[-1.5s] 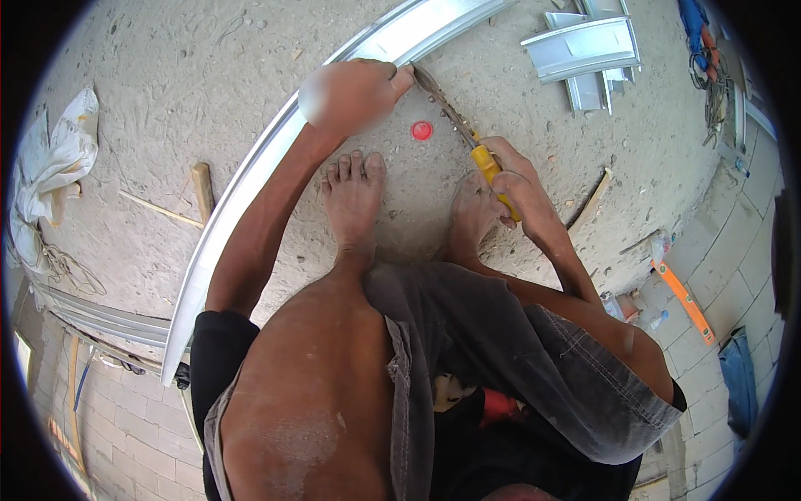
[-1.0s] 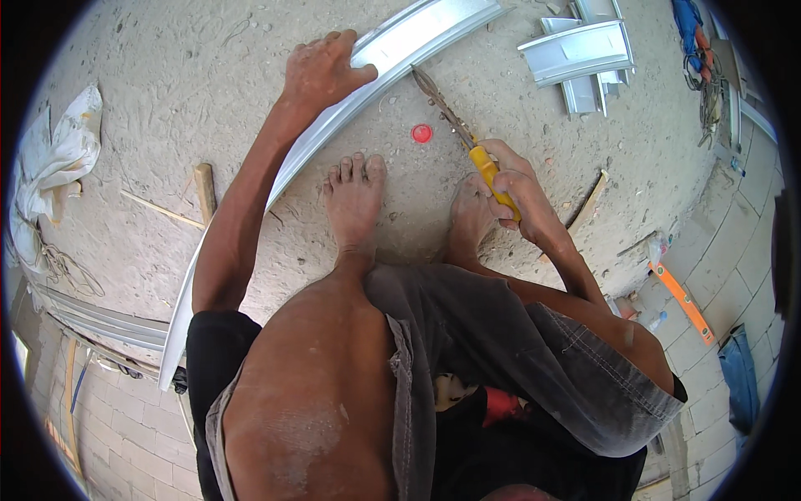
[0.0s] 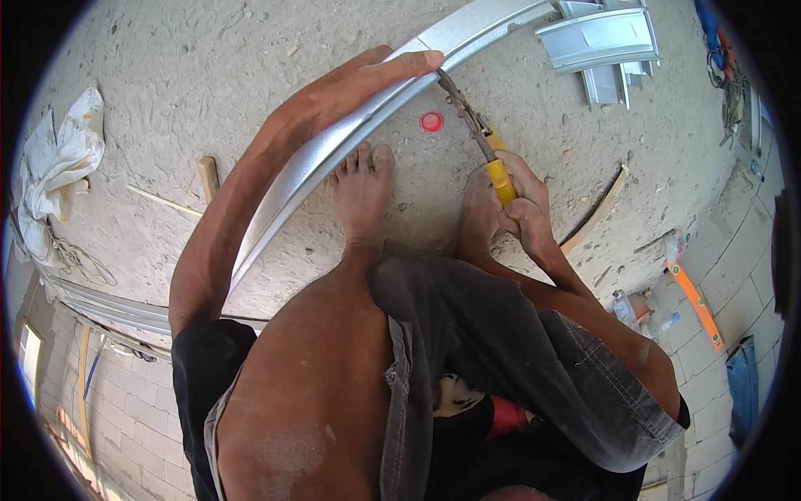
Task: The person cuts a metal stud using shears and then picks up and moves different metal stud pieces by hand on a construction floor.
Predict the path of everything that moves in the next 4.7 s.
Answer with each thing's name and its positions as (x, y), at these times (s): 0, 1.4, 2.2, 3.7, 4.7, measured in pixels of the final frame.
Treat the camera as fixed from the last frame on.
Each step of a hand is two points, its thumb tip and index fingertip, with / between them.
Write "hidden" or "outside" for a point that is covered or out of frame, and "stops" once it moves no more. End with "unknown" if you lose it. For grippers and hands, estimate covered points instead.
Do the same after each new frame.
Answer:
long metal stud: (310, 165) (316, 178) (324, 191) (333, 184) (345, 195)
left hand: (442, 78)/(395, 67) (427, 135)/(399, 59) (449, 148)/(409, 67) (417, 149)/(399, 89) (421, 166)/(402, 97)
right hand: (513, 206)/(494, 154) (504, 200)/(500, 157) (508, 198)/(506, 156) (513, 198)/(513, 168) (504, 193)/(514, 157)

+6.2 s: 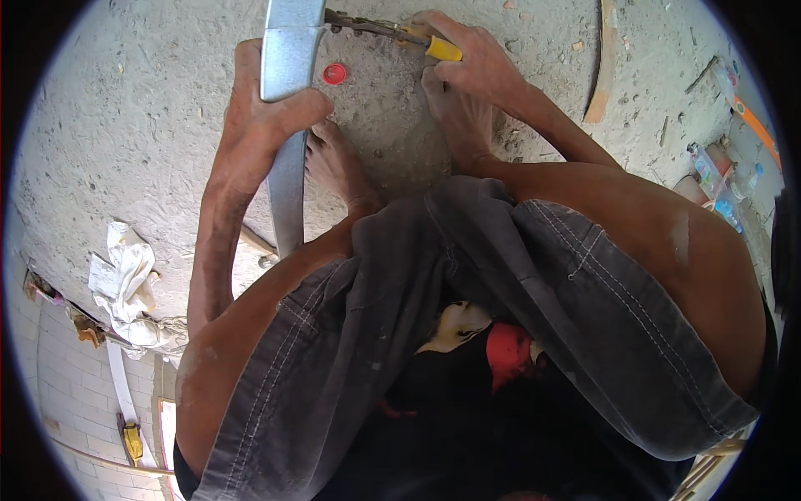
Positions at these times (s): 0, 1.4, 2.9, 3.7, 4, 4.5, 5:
long metal stud: (287, 169) (297, 182) (292, 191) (300, 149) (250, 156) (179, 238) (225, 238)
yellow-handled shears: (404, 35) (402, 52) (392, 52) (392, 48) (433, 55) (435, 44) (435, 44)
left hand: (325, 106)/(287, 63) (327, 128)/(303, 77) (326, 141)/(302, 82) (329, 120)/(303, 65) (261, 115)/(255, 70) (124, 273)/(230, 109) (154, 236)/(298, 103)
right hand: (440, 69)/(419, 21) (435, 77)/(406, 30) (427, 78)/(398, 28) (423, 68)/(407, 31) (478, 94)/(465, 52) (512, 21)/outside outside

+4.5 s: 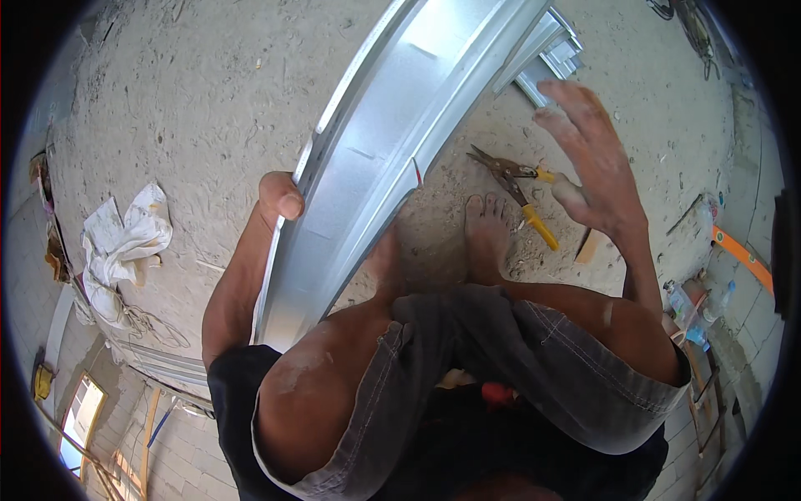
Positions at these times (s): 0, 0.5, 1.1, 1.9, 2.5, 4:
long metal stud: (340, 207) (341, 235) (344, 236) (390, 203) (353, 205) (300, 348)
left hand: (279, 193)/(415, 158) (321, 192)/(449, 180) (304, 188)/(434, 182) (348, 303)/(339, 228) (379, 278)/(366, 195) (401, 285)/(354, 232)
right hand: (564, 181)/(550, 125) (469, 45)/(441, 35) (402, 131)/(358, 153) (515, 166)/(501, 145) (491, 209)/(476, 216) (468, 79)/(461, 70)

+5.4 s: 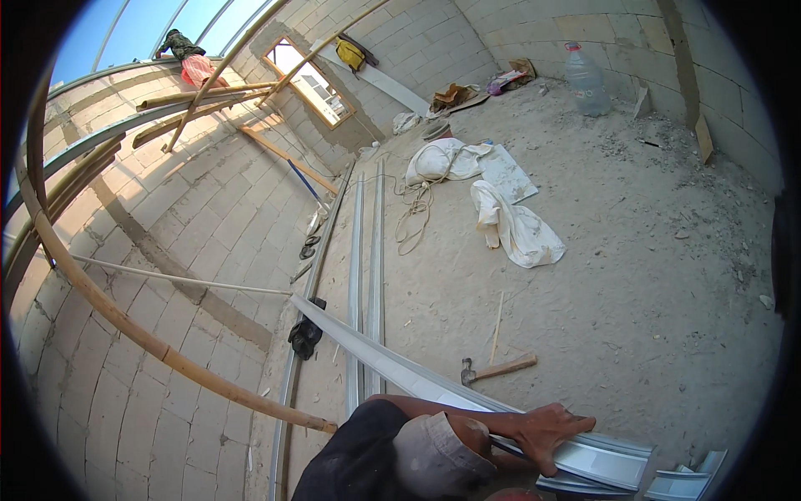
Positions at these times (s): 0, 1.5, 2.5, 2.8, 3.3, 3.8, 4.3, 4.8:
long metal stud: (463, 401) (494, 406) (507, 394) (542, 380) (577, 385) stops
short metal stud offcut: hidden hidden (650, 478) (567, 487) outside outside (635, 497) (660, 460)
short metal stud piece: (678, 483) (678, 483) (678, 483) (678, 483) (678, 483) (687, 481) (673, 455) (675, 447)
left hand: (546, 465)/(575, 428) (545, 463)/(579, 423) (551, 438)/(579, 398) (570, 391)/(588, 359) (633, 442)/(654, 406) (664, 470)/(663, 459) (644, 448)/(634, 442) (650, 449)/(635, 444)
right hand: (646, 449)/(650, 450) (639, 459)/(639, 457) (670, 483)/(678, 472) (576, 495)/(576, 490) outside outside outside (651, 476)/(663, 475)

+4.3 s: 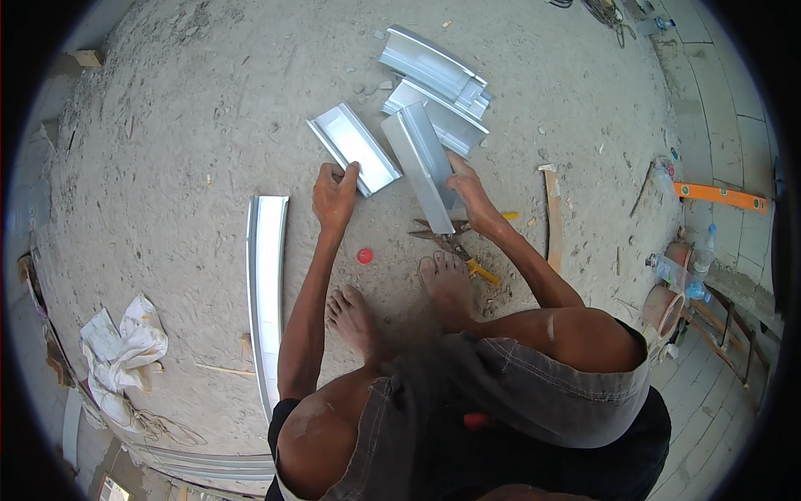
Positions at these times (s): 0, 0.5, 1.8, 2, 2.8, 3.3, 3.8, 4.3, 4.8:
short metal stud offcut: (422, 165) (372, 140) (356, 144) (356, 143) (354, 147) stops
short metal stud piece: (354, 149) (338, 154) (338, 149) stops
short metal stud piece: (444, 119) (444, 119) (435, 108) (467, 87) (494, 112) (497, 124) (525, 72) (501, 50) (502, 48)
right hand: (448, 183)/(432, 155) (393, 152)/(399, 125) (464, 101)/(459, 90) (481, 85)/(476, 77) (483, 116)/(482, 114) (479, 136)/(481, 137) (523, 76)/(523, 87) (512, 45)/(517, 36) (460, 56)/(457, 38)

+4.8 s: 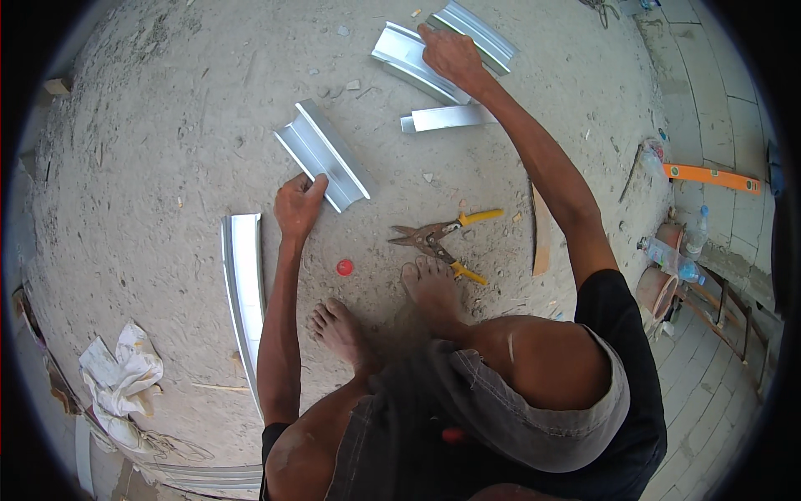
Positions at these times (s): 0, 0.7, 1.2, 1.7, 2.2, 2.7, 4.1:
long metal stud: (245, 308) (245, 308) (245, 308) (245, 308) (245, 308) (245, 308) (284, 296)
short metal stud offcut: (325, 155) (332, 151) (325, 154) (320, 154) (360, 70) (413, 40) (382, 55)
short metal stud piece: (307, 160) (312, 157) (307, 160) (303, 160) (343, 79) (394, 46) hidden
short metal stud piece: (413, 58) (483, 33) (475, 24) stops
short tabbed metal stud piece: (447, 118) (447, 118) (453, 114) (424, 56) (432, 31) (440, 27) (440, 27)
left hand: (323, 177)/(314, 191) (325, 178)/(316, 192) (324, 176)/(316, 190) (319, 177)/(312, 193) (361, 92)/(351, 114) (401, 56)/(371, 67) (280, 230)/(279, 237)
right hand: (432, 47)/(428, 27) (496, 26)/(498, 14) (447, 120)/(429, 87) (429, 49)/(428, 32) (461, 37)/(459, 11) (476, 228)/(469, 197) (468, 165)/(467, 157)

